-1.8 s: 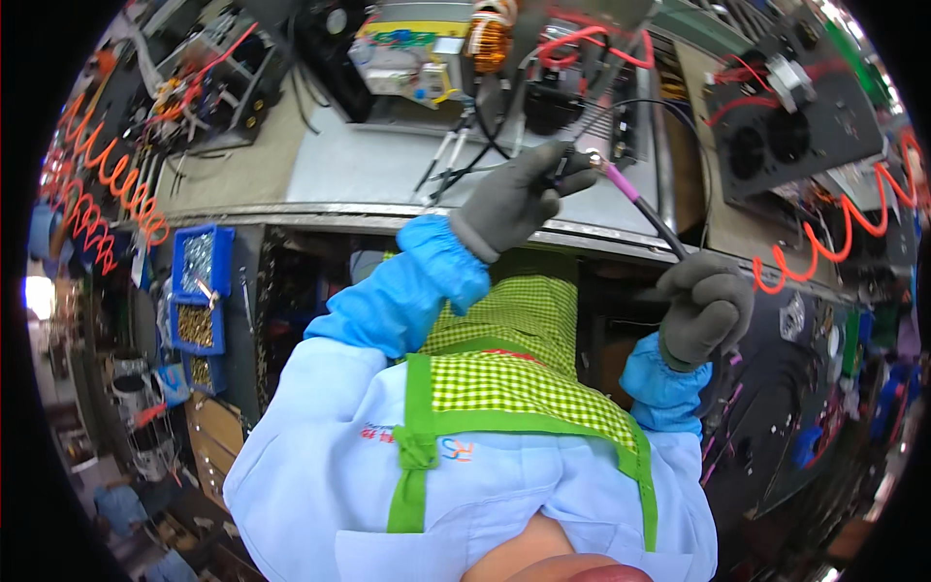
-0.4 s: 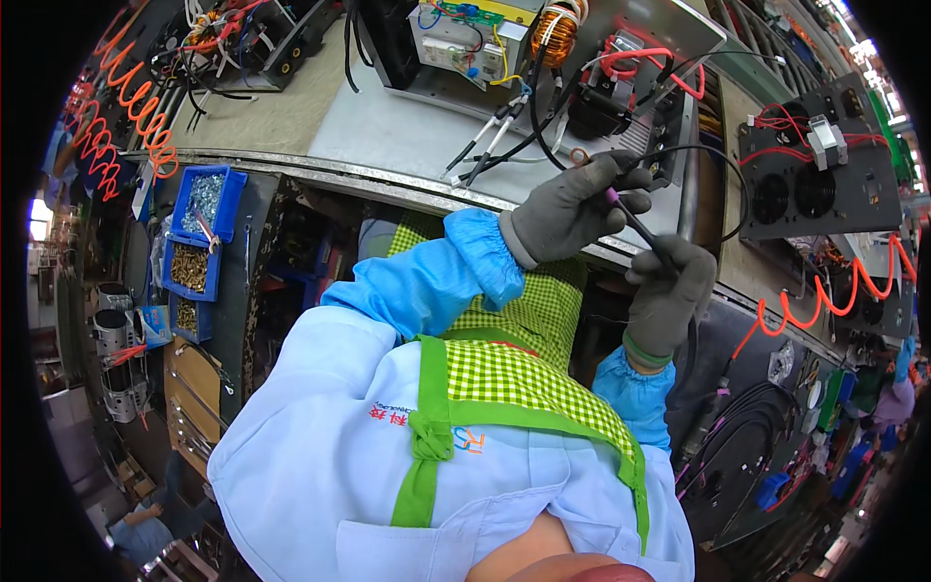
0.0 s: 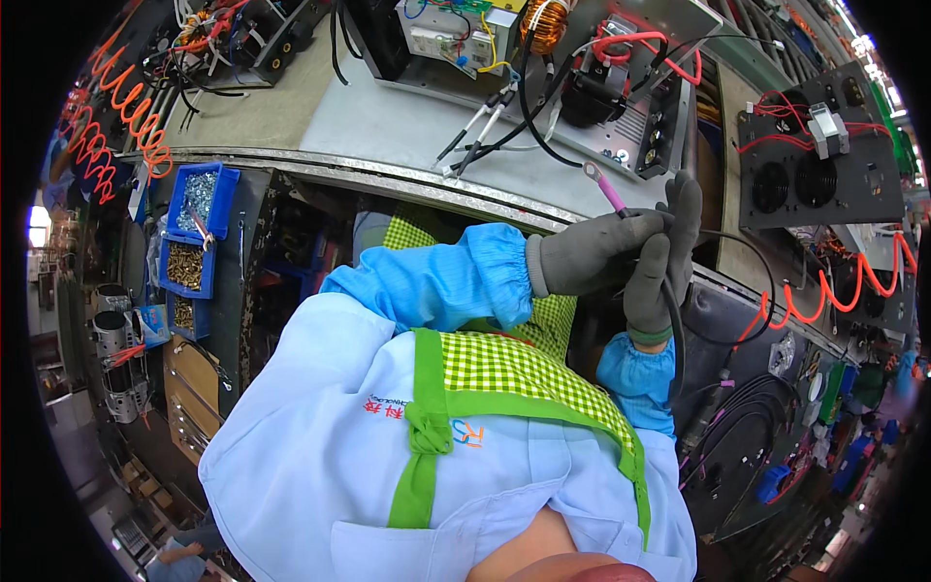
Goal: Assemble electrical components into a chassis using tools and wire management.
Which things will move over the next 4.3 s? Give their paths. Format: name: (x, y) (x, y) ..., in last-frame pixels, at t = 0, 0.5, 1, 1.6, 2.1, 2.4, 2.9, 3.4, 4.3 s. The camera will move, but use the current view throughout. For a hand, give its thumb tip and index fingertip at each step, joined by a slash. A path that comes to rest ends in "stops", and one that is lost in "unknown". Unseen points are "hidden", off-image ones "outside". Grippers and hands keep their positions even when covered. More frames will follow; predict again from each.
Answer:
black cable with pink sleeve: (672, 303) (738, 219) (726, 187) (721, 180) (726, 164) (723, 161) (721, 151) stops
left hand: (655, 217)/(684, 230) (631, 160)/(626, 155) (647, 127)/(648, 114) (643, 122)/(648, 108) (653, 117)/(650, 116) (652, 124)/(653, 115) (653, 112)/(655, 105) (650, 133)/(652, 114) (653, 115)/(651, 105)
right hand: (663, 242)/(688, 188) (727, 135)/(724, 132) (681, 103)/(689, 101) (674, 93)/(682, 100) (674, 88)/(679, 84) (674, 86)/(680, 82) (673, 90)/(678, 88) stops

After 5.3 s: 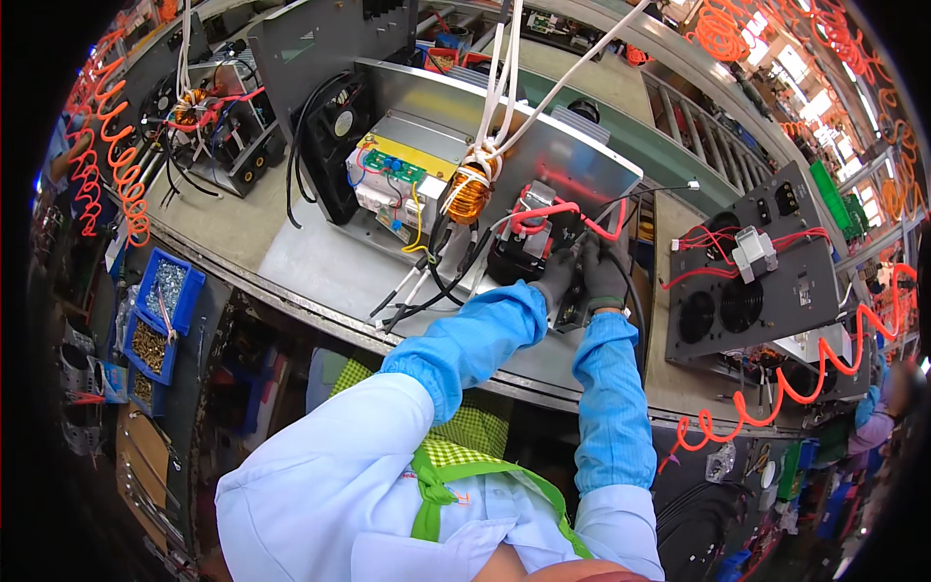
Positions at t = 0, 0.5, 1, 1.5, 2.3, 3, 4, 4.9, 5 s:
black cable with pink sleeve: (634, 291) (633, 287) (638, 294) (651, 242) (651, 276) (649, 278) (646, 285) (629, 276) (630, 279)
steel wrench: (164, 317) (164, 317) (164, 317) (164, 317) (344, 313) (542, 303) hidden (552, 325) (553, 327)
left hand: (576, 262)/(579, 256) (577, 263)/(580, 258) (582, 264)/(583, 260) (474, 359)/(487, 341) (162, 331)/(161, 338) (537, 342)/(545, 323) (610, 311)/(602, 310) (563, 364)/(561, 317) (552, 373)/(551, 313)

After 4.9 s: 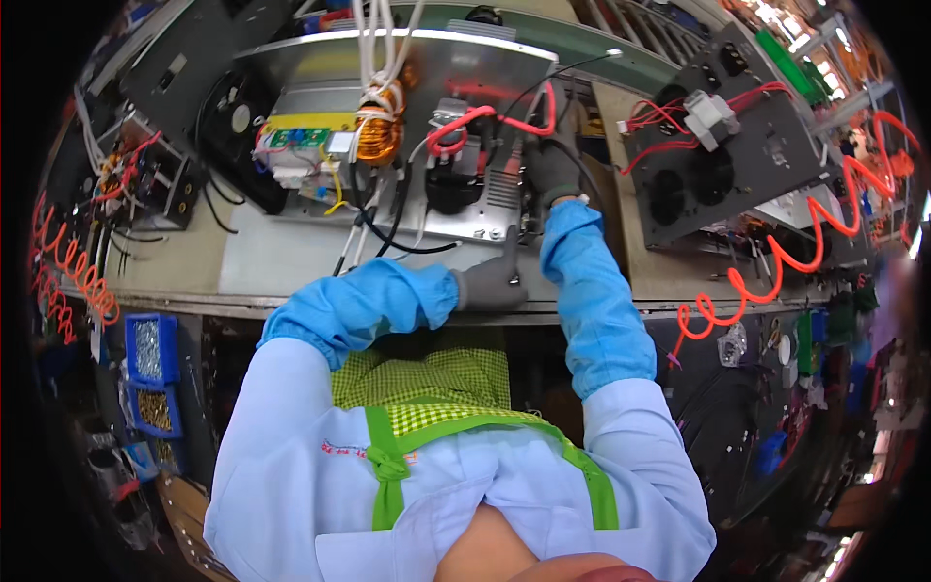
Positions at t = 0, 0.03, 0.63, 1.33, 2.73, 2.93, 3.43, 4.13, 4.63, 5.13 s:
black cable with pink sleeve: (585, 172) (587, 174) (581, 181) (579, 184) (602, 170) (602, 167) (605, 170) (606, 159) (608, 167) (606, 169)
steel wrench: (516, 240) (518, 242) (520, 187) (525, 237) (500, 190) (517, 174) (503, 187) (482, 208) (492, 194) (506, 198)
left hand: (538, 277)/(525, 230) (529, 290)/(513, 228) (545, 167)/(538, 181) (546, 263)/(534, 215) (498, 235)/(493, 199) (536, 197)/(532, 194) (536, 157)/(528, 155) (539, 266)/(547, 234) (473, 239)/(475, 214) (516, 218)/(520, 217)
right hand: (529, 136)/(536, 138) (526, 138)/(533, 140) (528, 140)/(533, 148) (523, 139)/(535, 139) (537, 134)/(541, 144) (539, 133)/(545, 149) (545, 137)/(553, 146) (542, 133)/(554, 156) (539, 134)/(554, 155) (538, 132)/(547, 148)

